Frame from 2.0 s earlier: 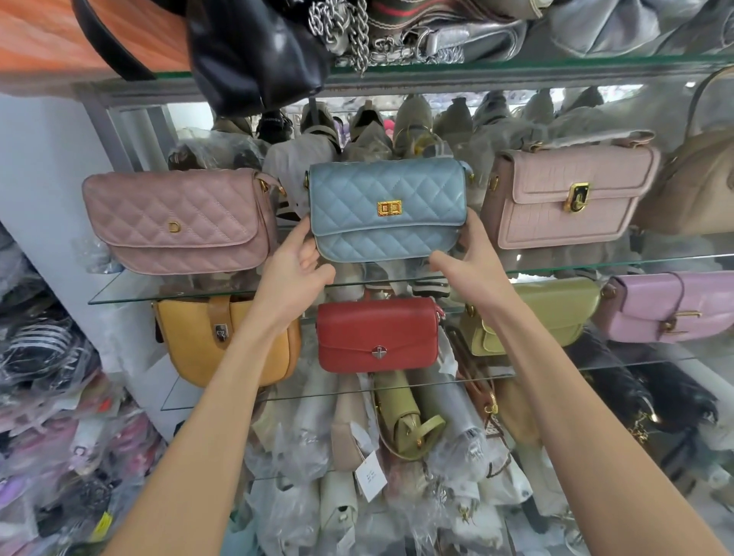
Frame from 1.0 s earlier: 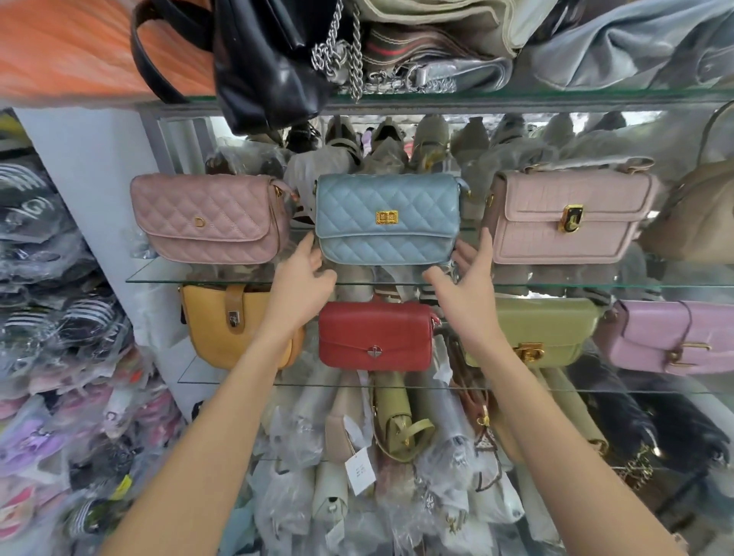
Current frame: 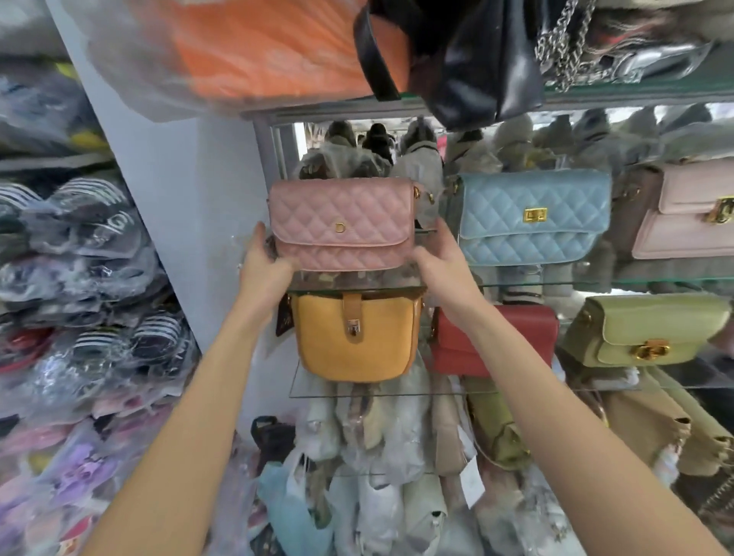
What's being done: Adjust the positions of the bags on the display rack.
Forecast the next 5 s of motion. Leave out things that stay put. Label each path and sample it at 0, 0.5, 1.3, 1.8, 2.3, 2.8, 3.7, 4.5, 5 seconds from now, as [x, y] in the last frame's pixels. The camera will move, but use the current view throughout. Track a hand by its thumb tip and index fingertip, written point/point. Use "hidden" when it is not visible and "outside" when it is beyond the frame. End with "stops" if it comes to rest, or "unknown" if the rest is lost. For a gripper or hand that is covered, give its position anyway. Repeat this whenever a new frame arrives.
small red bag with silver clasp: [510, 338] [510, 338] [510, 338] [510, 338] [510, 338] [510, 338] [510, 338] [494, 337] [499, 340]
left hand: [307, 256]/[274, 222] [301, 280]/[289, 221] [308, 274]/[294, 224] [312, 368]/[292, 336] [323, 362]/[300, 320] [324, 363]/[297, 323] [419, 389]/[419, 366] [465, 384]/[437, 344] [472, 387]/[442, 346]
right hand: [395, 245]/[425, 215] [399, 258]/[395, 217] [391, 260]/[413, 223] [405, 350]/[427, 328] [385, 355]/[403, 322] [385, 349]/[407, 323] [483, 373]/[488, 348] [540, 366]/[552, 326] [539, 373]/[554, 332]

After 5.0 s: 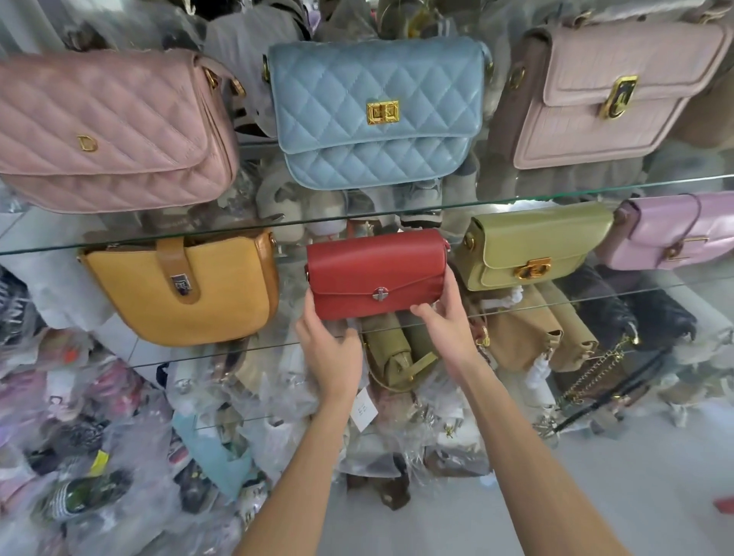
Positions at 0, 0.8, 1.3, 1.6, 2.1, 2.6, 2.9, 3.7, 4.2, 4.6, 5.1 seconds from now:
small red bag with silver clasp: [377, 274] [362, 276] [362, 276] [362, 276] [362, 276] [362, 276] [362, 276] [362, 276] [362, 276] [362, 276] hidden
olive green bag: [532, 245] [532, 245] [526, 246] [517, 248] [519, 249] [513, 250] [495, 253] stops
lilac pink bag with buckle: [671, 232] [671, 232] [671, 232] [671, 232] [671, 232] [671, 232] [671, 232] [639, 236] [636, 235] [637, 235] [615, 240]
left hand: [345, 330]/[309, 289] [396, 334]/[367, 299] [503, 300]/[468, 257] [501, 300]/[472, 248] [501, 303]/[478, 244] [505, 304]/[477, 265] [539, 314]/[538, 281] [643, 280]/[616, 232] [657, 288]/[626, 234] [656, 286]/[624, 233] outside
right hand: [414, 309]/[435, 260] [441, 309]/[455, 269] [580, 276]/[597, 259] [576, 268]/[582, 241] [577, 276]/[589, 238] [577, 277]/[584, 245] [621, 278]/[624, 255] [733, 262]/outside [718, 248]/[722, 224] [722, 247]/outside outside

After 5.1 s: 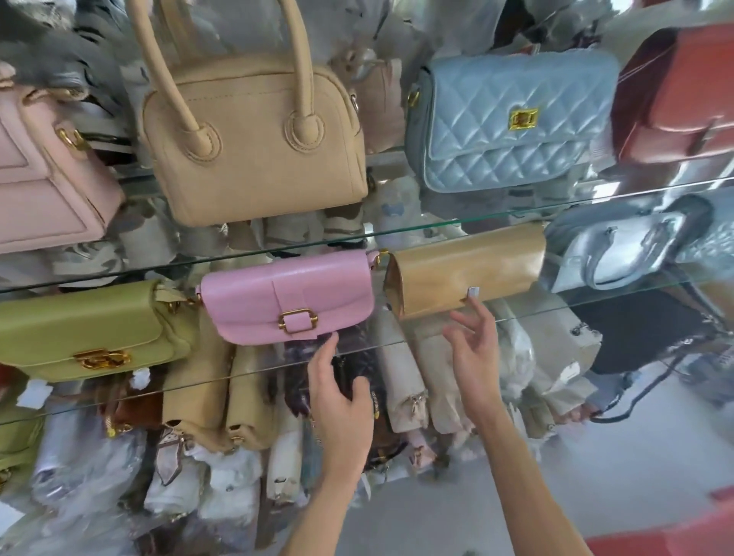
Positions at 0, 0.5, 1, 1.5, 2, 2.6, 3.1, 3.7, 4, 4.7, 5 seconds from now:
tan gold clutch bag: [466, 271] [455, 272] [450, 272] [452, 273] [453, 272] [431, 275] stops
pale blue bag with handles: [610, 246] [610, 246] [610, 246] [610, 246] [610, 246] [610, 246] [592, 251] [607, 248] [614, 245] stops
left hand: [355, 379]/[334, 333] [438, 329]/[397, 289] [441, 323]/[395, 287] [434, 320]/[390, 284] [437, 325]/[393, 284] [540, 344]/[515, 305] [596, 296]/[564, 257] [605, 311]/[578, 275] [668, 296]/[687, 260] outside/[694, 212] outside/[713, 211]
right hand: [448, 325]/[469, 296] [533, 293]/[559, 257] [525, 285]/[537, 259] [520, 293]/[541, 259] [521, 291]/[539, 256] [605, 296]/[605, 279] [660, 263]/[665, 243] [672, 268]/[672, 248] outside outside outside

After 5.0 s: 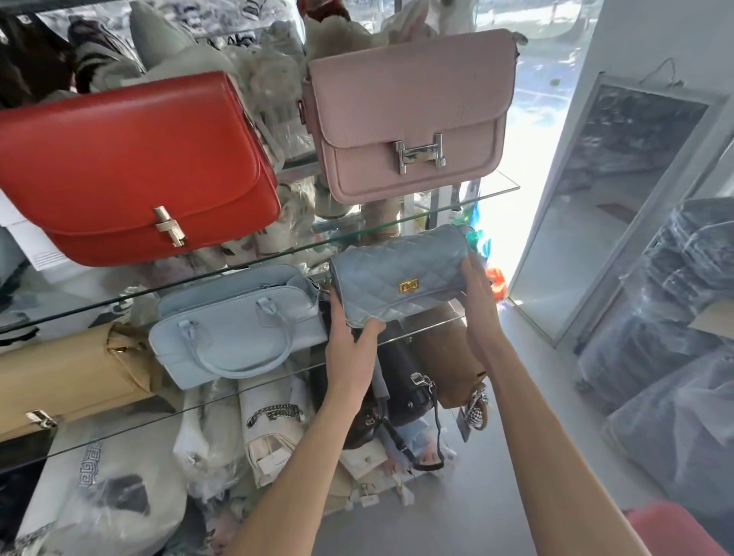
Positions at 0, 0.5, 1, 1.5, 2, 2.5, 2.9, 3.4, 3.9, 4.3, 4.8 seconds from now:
tan gold clutch bag: [69, 381] [69, 381] [69, 381] [69, 381] [69, 381] [69, 381] [69, 381] [69, 381] [70, 377] [58, 381] [48, 394]
pale blue bag with handles: [235, 329] [235, 329] [235, 329] [235, 329] [240, 328] [250, 334] [252, 334] [272, 329] stops
small grey-blue quilted bag: [400, 276] [413, 279] [427, 277] stops
left hand: [380, 320]/[343, 276] [393, 321]/[355, 280] [351, 355]/[330, 321] [211, 380]/[168, 362] [216, 367]/[150, 344] [217, 382]/[146, 354] [213, 387]/[144, 360] [74, 442]/[17, 424] outside outside outside
right hand: [465, 251]/[462, 243] [472, 260]/[470, 250] [475, 288]/[499, 278] [278, 364]/[297, 314] [268, 345]/[312, 292] [284, 357]/[318, 299] [278, 363]/[318, 305] [113, 431]/[128, 392] [44, 403]/[123, 349] [46, 392]/[103, 348] [74, 394]/[99, 359]

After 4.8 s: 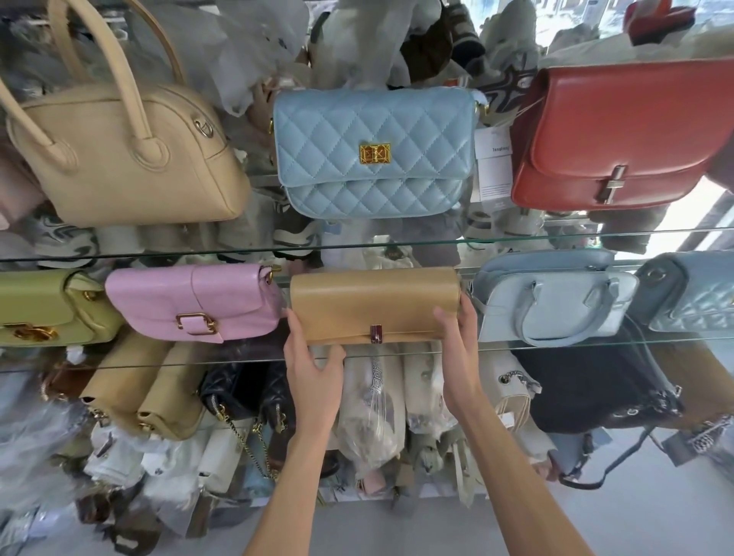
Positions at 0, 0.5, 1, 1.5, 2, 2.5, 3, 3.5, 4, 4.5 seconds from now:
lilac pink bag with buckle: [194, 303] [194, 303] [194, 303] [226, 300] [231, 300] [225, 306] [211, 313] stops
left hand: [333, 345]/[285, 309] [328, 341]/[289, 304] [308, 357]/[284, 338] [170, 337]/[134, 324] [147, 313]/[111, 290] [150, 321]/[101, 298] [149, 332]/[95, 301] [156, 345]/[98, 314] [109, 373]/[72, 343] [8, 347]/outside
right hand: [436, 309]/[453, 285] [438, 317]/[458, 293] [397, 354]/[406, 344] [208, 334]/[252, 299] [232, 299]/[276, 281] [237, 302]/[281, 284] [233, 308]/[277, 290] [228, 326]/[284, 312] [163, 356]/[194, 338] [39, 356]/[93, 321]

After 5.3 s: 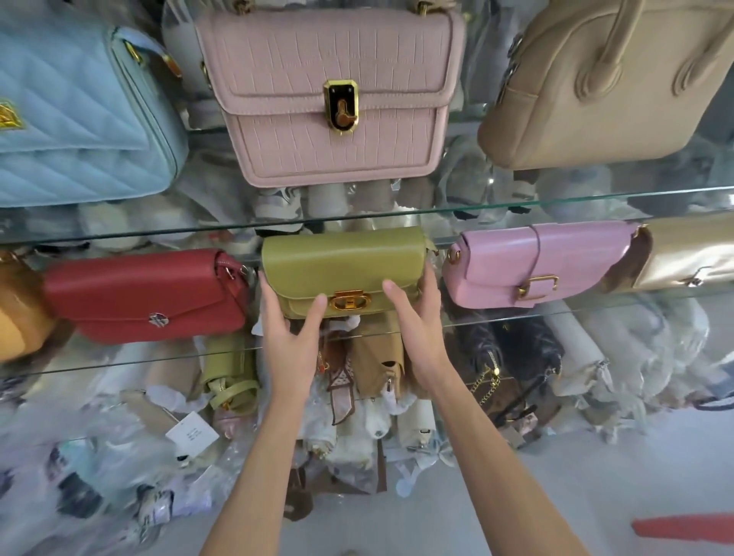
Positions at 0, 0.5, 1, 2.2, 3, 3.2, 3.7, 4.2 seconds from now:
small red bag with silver clasp: [149, 296] [149, 296] [149, 296] [162, 294] [136, 307] [132, 309] [132, 311] [108, 315]
left hand: [323, 293]/[263, 267] [322, 310]/[264, 277] [311, 326]/[269, 288] [94, 314]/[51, 290] [60, 327]/[36, 300] [60, 327]/[34, 301] [85, 360]/[52, 325] outside
right hand: [383, 277]/[416, 253] [404, 284]/[425, 257] [416, 293]/[433, 273] [182, 306]/[219, 271] [150, 320]/[205, 276] [152, 320]/[205, 277] [203, 329]/[218, 313] outside/[1, 357]

